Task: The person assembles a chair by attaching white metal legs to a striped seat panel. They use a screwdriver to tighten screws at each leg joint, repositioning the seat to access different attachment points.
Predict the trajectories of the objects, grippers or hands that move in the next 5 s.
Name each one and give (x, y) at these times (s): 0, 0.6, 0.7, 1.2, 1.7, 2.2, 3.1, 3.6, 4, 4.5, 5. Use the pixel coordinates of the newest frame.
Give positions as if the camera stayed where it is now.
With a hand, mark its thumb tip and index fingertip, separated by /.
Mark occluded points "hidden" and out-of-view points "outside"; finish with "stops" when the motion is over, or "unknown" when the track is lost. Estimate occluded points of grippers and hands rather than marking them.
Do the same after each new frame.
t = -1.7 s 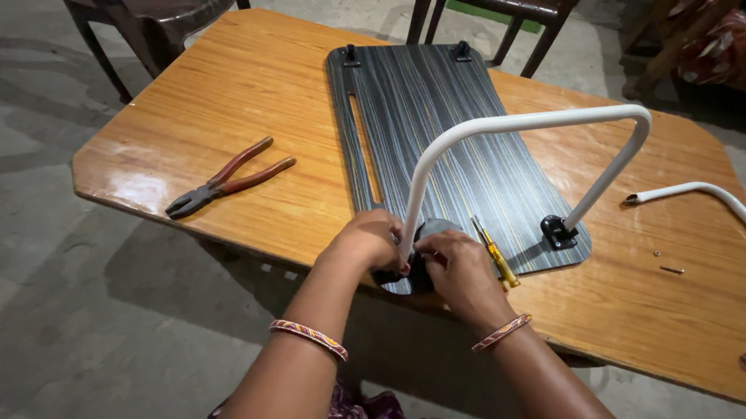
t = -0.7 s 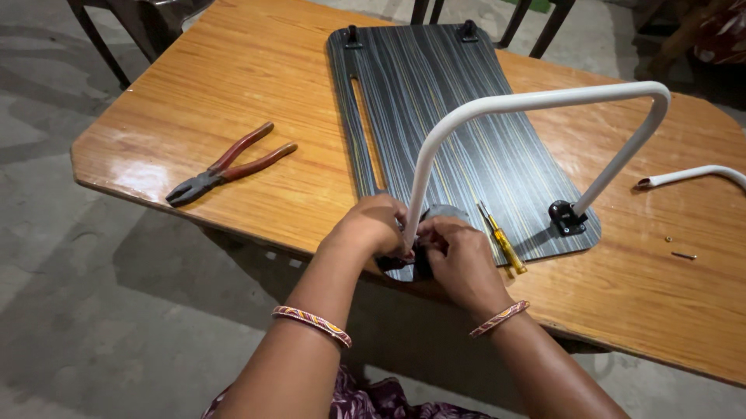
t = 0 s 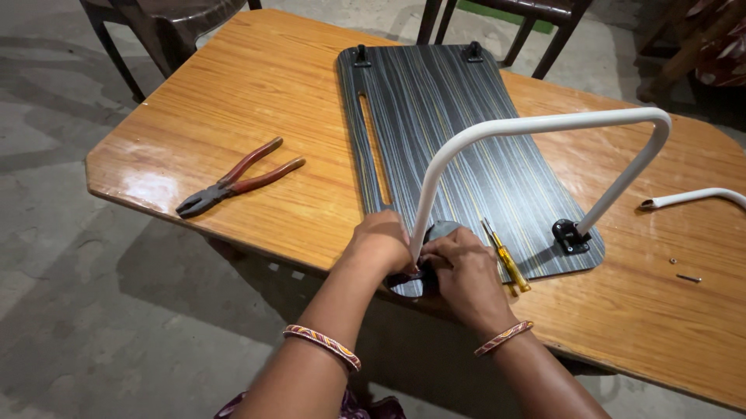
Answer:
left hand: (415, 272)/(403, 246) (414, 268)/(392, 261) (413, 266)/(394, 255) (416, 267)/(397, 245) (412, 269)/(394, 254) (395, 259)/(394, 261) (416, 260)/(392, 245) (418, 266)/(400, 250) (419, 264)/(400, 247) (420, 264)/(403, 252) (418, 264)/(401, 247)

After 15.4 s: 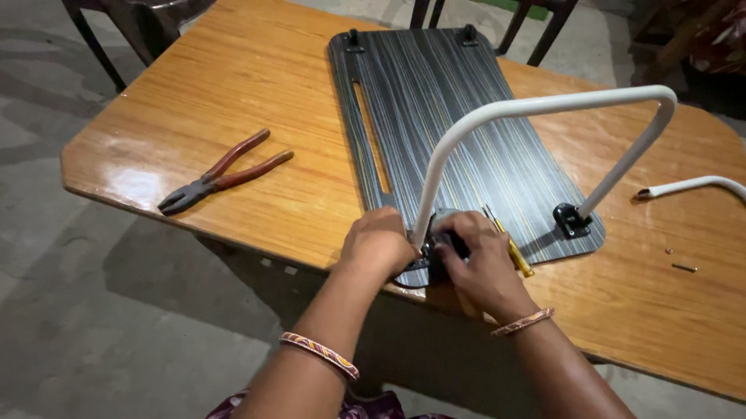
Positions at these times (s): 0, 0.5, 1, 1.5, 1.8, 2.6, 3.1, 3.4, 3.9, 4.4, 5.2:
left hand: (419, 258)/(401, 244) (419, 252)/(400, 239) (421, 252)/(402, 244) (420, 252)/(402, 243) (420, 252)/(400, 240) (422, 255)/(402, 240) (422, 253)/(403, 241) (423, 253)/(402, 239) (424, 250)/(399, 229) (417, 251)/(417, 256) (410, 246)/(430, 238)

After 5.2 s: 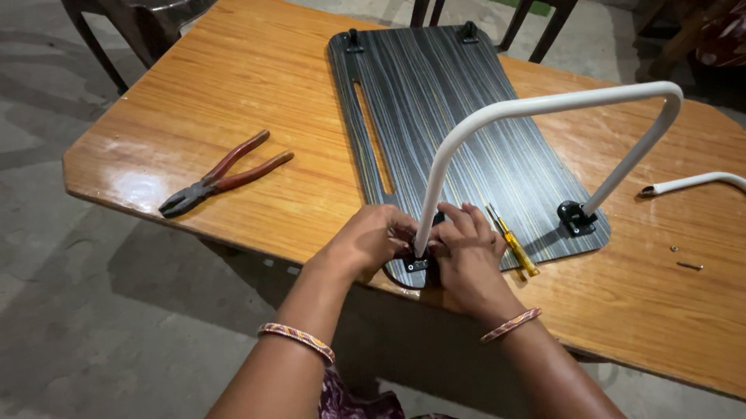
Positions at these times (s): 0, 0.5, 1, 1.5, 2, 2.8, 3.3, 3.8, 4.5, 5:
white U-shaped metal leg: (550, 102) (550, 102) (549, 105) (549, 108) (555, 110) (556, 113) (559, 113) (556, 115) (559, 109) (569, 102)
yellow screwdriver: (513, 243) (513, 243) (513, 243) (513, 243) (513, 243) (513, 243) (513, 243) (513, 243) (532, 239) (544, 236)
left hand: (409, 245)/(429, 237) (409, 247)/(423, 241) (410, 245)/(423, 236) (406, 250)/(424, 243) (407, 253)/(425, 244) (409, 253)/(431, 248) (412, 254)/(432, 248) (415, 256)/(421, 252) (415, 256)/(446, 238) (442, 250)/(454, 242)
right hand: (436, 252)/(430, 243) (441, 259)/(429, 242) (435, 254)/(431, 242) (435, 260)/(429, 248) (443, 263)/(425, 242) (443, 255)/(427, 233) (446, 262)/(426, 240) (440, 260)/(438, 251) (472, 241)/(475, 219) (529, 246)/(532, 249)

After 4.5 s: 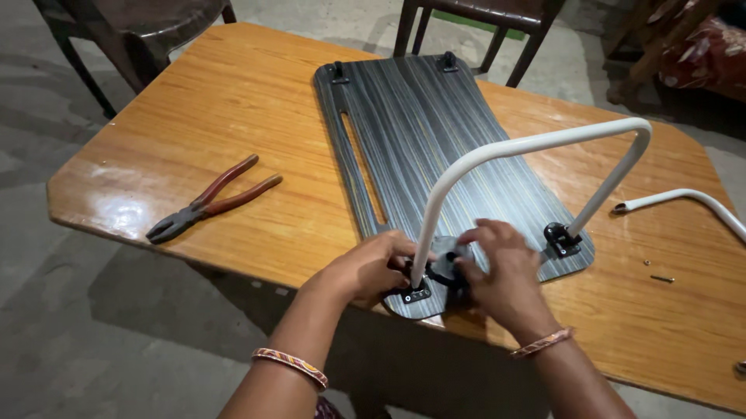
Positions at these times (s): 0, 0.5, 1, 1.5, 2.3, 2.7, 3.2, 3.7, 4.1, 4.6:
dark striped seat panel: (437, 171) (442, 172) (433, 165) (421, 160) (430, 162) stops
white U-shaped metal leg: (534, 142) (543, 135) (537, 119) (553, 105) (576, 114) (569, 114) stops
yellow screwdriver: (516, 261) (525, 257) (526, 247) (561, 258) (521, 302) (520, 303) (514, 299) (510, 292) stops
left hand: (406, 281)/(435, 262) (432, 274)/(443, 266) (444, 272)/(452, 255) (501, 260)/(504, 244) (497, 262)/(521, 258) (498, 261)/(512, 254) stops
right hand: (460, 264)/(462, 243) (514, 268)/(517, 270) (518, 253)/(515, 252) (551, 261)/(543, 260) (512, 310)/(522, 304) (508, 309)/(519, 304) (503, 304)/(505, 303) (490, 295)/(495, 299) (510, 296)/(501, 300) (496, 294)/(501, 298)

